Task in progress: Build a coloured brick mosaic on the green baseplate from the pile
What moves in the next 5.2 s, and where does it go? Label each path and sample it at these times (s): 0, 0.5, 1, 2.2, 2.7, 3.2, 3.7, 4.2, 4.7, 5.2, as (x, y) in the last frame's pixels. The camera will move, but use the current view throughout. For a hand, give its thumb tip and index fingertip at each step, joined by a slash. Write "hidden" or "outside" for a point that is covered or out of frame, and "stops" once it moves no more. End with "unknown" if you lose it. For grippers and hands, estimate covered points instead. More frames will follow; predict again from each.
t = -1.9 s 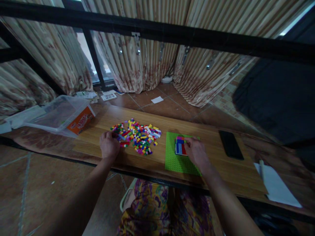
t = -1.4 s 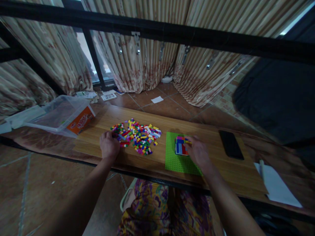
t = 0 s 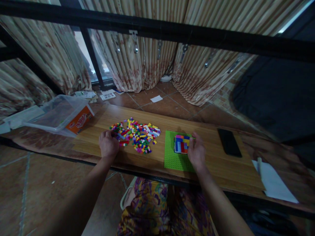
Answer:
small black brick: hidden hidden hidden (165, 153) (184, 147) (184, 140) (193, 143) (188, 144) stops
right hand: (192, 139)/(192, 134) (165, 167)/(161, 161) (152, 157)/(150, 153) (164, 155)/(162, 149) (184, 149)/(182, 148) (186, 142)/(183, 142) (195, 144)/(192, 145) (190, 144)/(188, 144) (195, 140)/(193, 141) (188, 139)/(188, 139)

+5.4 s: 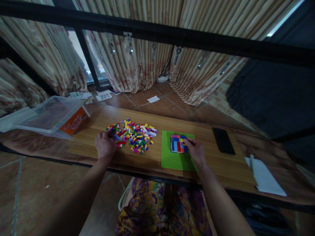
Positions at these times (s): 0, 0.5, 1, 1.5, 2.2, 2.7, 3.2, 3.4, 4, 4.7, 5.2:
small dark brick: hidden hidden hidden hidden (145, 140) (187, 147) (186, 143) stops
right hand: (184, 139)/(184, 139) (170, 144)/(167, 142) (139, 139)/(136, 140) (143, 139)/(139, 140) (149, 141)/(143, 137) (190, 149)/(191, 147) (188, 146)/(187, 144) (186, 145)/(186, 143) (187, 144)/(186, 144) (193, 148)/(195, 147) (189, 142)/(188, 143)

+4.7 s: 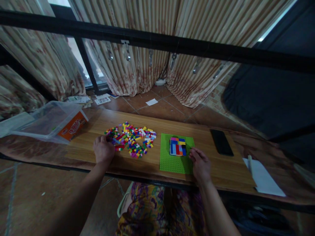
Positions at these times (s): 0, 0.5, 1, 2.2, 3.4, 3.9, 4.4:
small yellow brick: hidden hidden hidden (152, 147) (178, 152) (153, 154) hidden
right hand: (192, 151)/(193, 149) (187, 145)/(187, 146) (184, 144)/(185, 146) (153, 147)/(150, 146) (180, 154)/(178, 151) (155, 155)/(151, 154) (151, 147)/(148, 146)

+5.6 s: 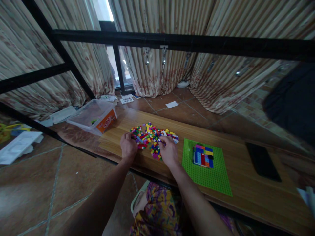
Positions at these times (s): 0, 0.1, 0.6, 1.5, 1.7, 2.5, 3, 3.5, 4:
small lavender brick: hidden hidden (172, 151) (209, 167) (215, 162) (221, 156) (210, 155) stops
left hand: (132, 139)/(134, 135) (132, 140)/(134, 137) (138, 140)/(137, 139) (202, 164)/(200, 168) (193, 158)/(191, 160) (123, 139)/(122, 135) (124, 135)/(122, 132) (124, 135)/(124, 133) (125, 135)/(125, 133)
right hand: (161, 142)/(158, 138) (163, 143)/(159, 140) (171, 154)/(167, 151) (202, 170)/(197, 163) (209, 164)/(205, 159) (215, 154)/(214, 150) (209, 151)/(210, 149) (208, 151)/(208, 148) (220, 154)/(213, 152)

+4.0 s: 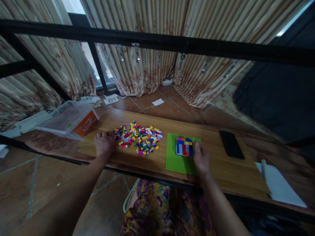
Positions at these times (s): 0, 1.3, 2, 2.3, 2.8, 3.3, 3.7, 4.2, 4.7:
small pale purple brick: hidden hidden (150, 138) (152, 143) (154, 145) (154, 145) (157, 146) (155, 139) hidden
right hand: (197, 144)/(193, 143) (149, 143)/(147, 142) (150, 142)/(147, 138) (152, 145)/(152, 141) (155, 144)/(153, 142) (155, 145)/(153, 142) (157, 142)/(156, 141) (154, 135)/(154, 139) (146, 133)/(147, 137)

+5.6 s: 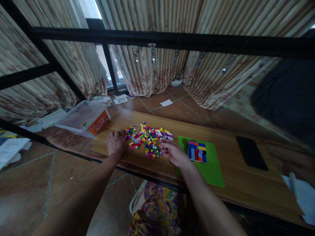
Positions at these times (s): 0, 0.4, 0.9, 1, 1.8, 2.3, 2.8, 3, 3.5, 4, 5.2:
right hand: (161, 144)/(161, 142) (161, 137)/(162, 141) (165, 134)/(160, 135) (164, 136)/(160, 135) (157, 139)/(156, 134) (163, 147)/(162, 146) (154, 159)/(153, 157) (159, 157)/(156, 156) (147, 155)/(148, 155) (152, 153)/(151, 156) (161, 146)/(158, 144)

